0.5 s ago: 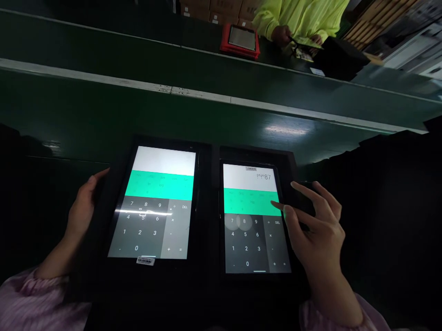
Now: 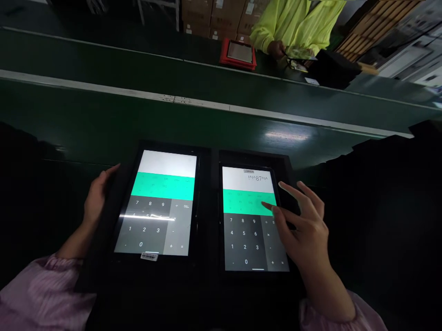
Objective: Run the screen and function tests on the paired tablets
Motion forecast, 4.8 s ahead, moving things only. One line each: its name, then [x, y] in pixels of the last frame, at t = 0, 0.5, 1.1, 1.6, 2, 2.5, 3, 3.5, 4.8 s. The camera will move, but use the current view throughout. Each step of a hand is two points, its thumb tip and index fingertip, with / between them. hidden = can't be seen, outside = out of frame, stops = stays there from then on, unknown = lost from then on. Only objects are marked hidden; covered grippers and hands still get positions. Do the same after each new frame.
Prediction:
left hand: [105, 169]/[121, 165] [106, 178]/[127, 172] [124, 196]/[129, 173] [134, 201]/[130, 173] [132, 196]/[130, 174] [127, 191]/[129, 172] [109, 178]/[127, 171] [142, 171]/[135, 152] [142, 160]/[136, 149]
right hand: [276, 208]/[265, 205] [186, 205]/[184, 208] [184, 199]/[177, 196] [159, 222]/[145, 214] [195, 197]/[187, 199] [188, 199]/[180, 197] [243, 187]/[234, 190] [254, 192]/[242, 191] [235, 205]/[225, 211]

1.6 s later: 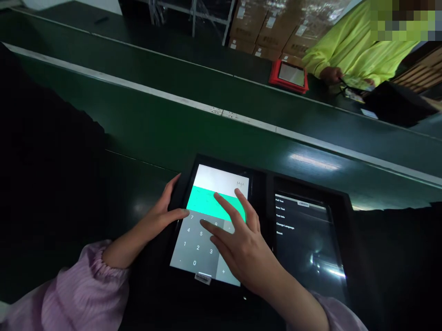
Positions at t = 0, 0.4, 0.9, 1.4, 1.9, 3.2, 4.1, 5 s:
left hand: [192, 206]/[182, 175] [190, 201]/[181, 175] [186, 194]/[181, 174] [175, 179]/[182, 172] [199, 176]/[188, 155] [199, 165]/[188, 152] [204, 171]/[193, 149] [202, 168]/[191, 150]
right hand: [216, 234]/[201, 222] [256, 218]/[243, 216] [246, 217]/[234, 211] [315, 221]/[295, 219] [327, 229]/[303, 222] [299, 237]/[283, 240] [318, 223]/[301, 214] [323, 222]/[303, 215]

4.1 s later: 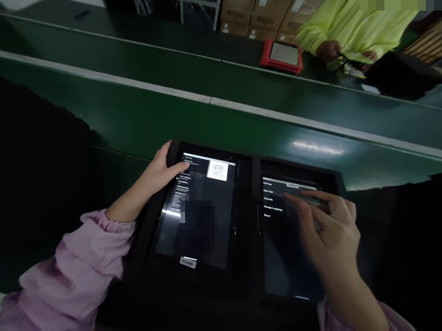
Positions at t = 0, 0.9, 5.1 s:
left hand: [187, 161]/[176, 140] [184, 158]/[175, 141] outside/[237, 321]
right hand: [299, 204]/[285, 196] [304, 202]/[287, 197] [331, 248]/[323, 236]

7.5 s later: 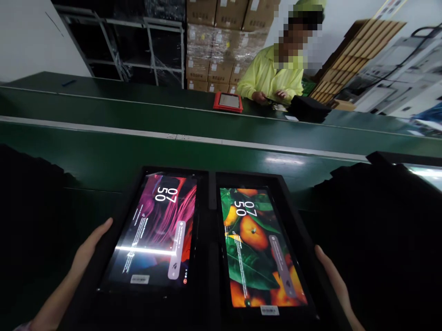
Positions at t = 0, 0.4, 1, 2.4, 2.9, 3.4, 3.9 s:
left hand: [115, 220]/[118, 219] [133, 204]/[141, 200] [161, 208]/[143, 167] [138, 197]/[119, 167] [145, 228]/[139, 179] [161, 226]/[156, 178] [128, 224]/[126, 188]

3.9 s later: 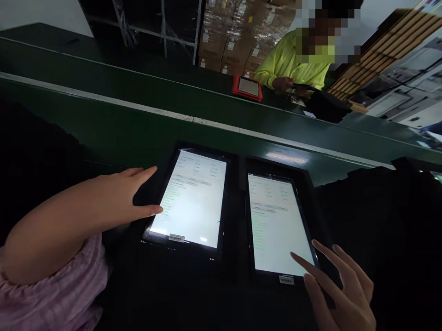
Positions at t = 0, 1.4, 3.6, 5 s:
left hand: [157, 200]/[149, 164] [152, 211]/[154, 165] [159, 185]/[146, 158] [174, 179]/[154, 149]

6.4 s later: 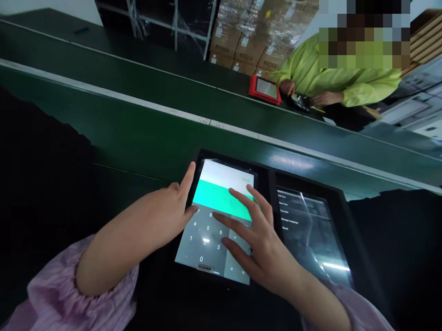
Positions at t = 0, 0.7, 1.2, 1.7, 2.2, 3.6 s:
left hand: [196, 205]/[190, 163] [196, 199]/[182, 158] [196, 192]/[183, 151] [208, 164]/[194, 149] [205, 168]/[197, 143] [202, 171]/[198, 146]
right hand: [226, 233]/[216, 215] [254, 214]/[243, 209] [253, 212]/[241, 203] [315, 214]/[297, 215] [328, 216]/[308, 214] [319, 220]/[302, 223]

